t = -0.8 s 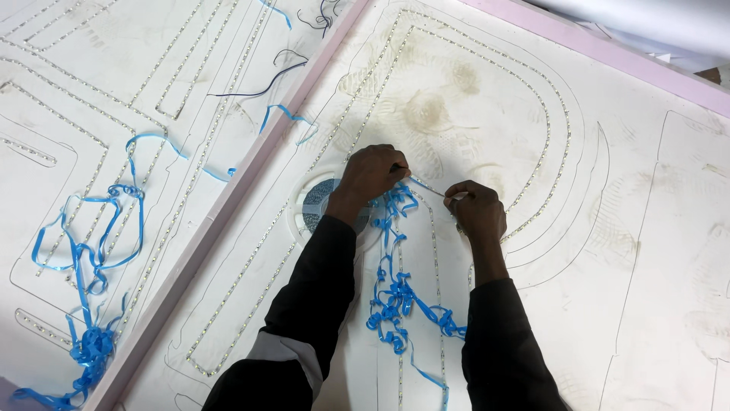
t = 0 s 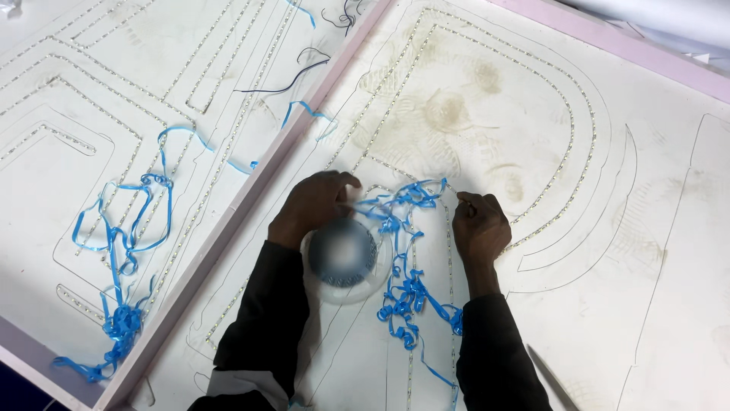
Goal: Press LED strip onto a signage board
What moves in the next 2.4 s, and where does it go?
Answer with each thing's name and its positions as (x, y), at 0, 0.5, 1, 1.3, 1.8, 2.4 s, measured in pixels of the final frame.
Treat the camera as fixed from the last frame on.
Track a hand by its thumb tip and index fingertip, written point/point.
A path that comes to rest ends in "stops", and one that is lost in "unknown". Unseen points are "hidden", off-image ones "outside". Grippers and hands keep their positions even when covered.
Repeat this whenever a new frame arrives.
white plastic LED strip reel: (343, 253) (306, 157) (311, 167) stops
tangled blue backing tape: (401, 260) (383, 227) (393, 241) (379, 205) (387, 212) (387, 212)
white LED strip: (451, 191) (449, 188) (448, 185) (443, 183) (441, 176) (438, 173)
left hand: (353, 210)/(357, 189) (282, 138)/(302, 112) (422, 152)/(420, 152) (327, 33)/(334, 38) (405, 156)/(416, 139) (454, 227)/(458, 199)

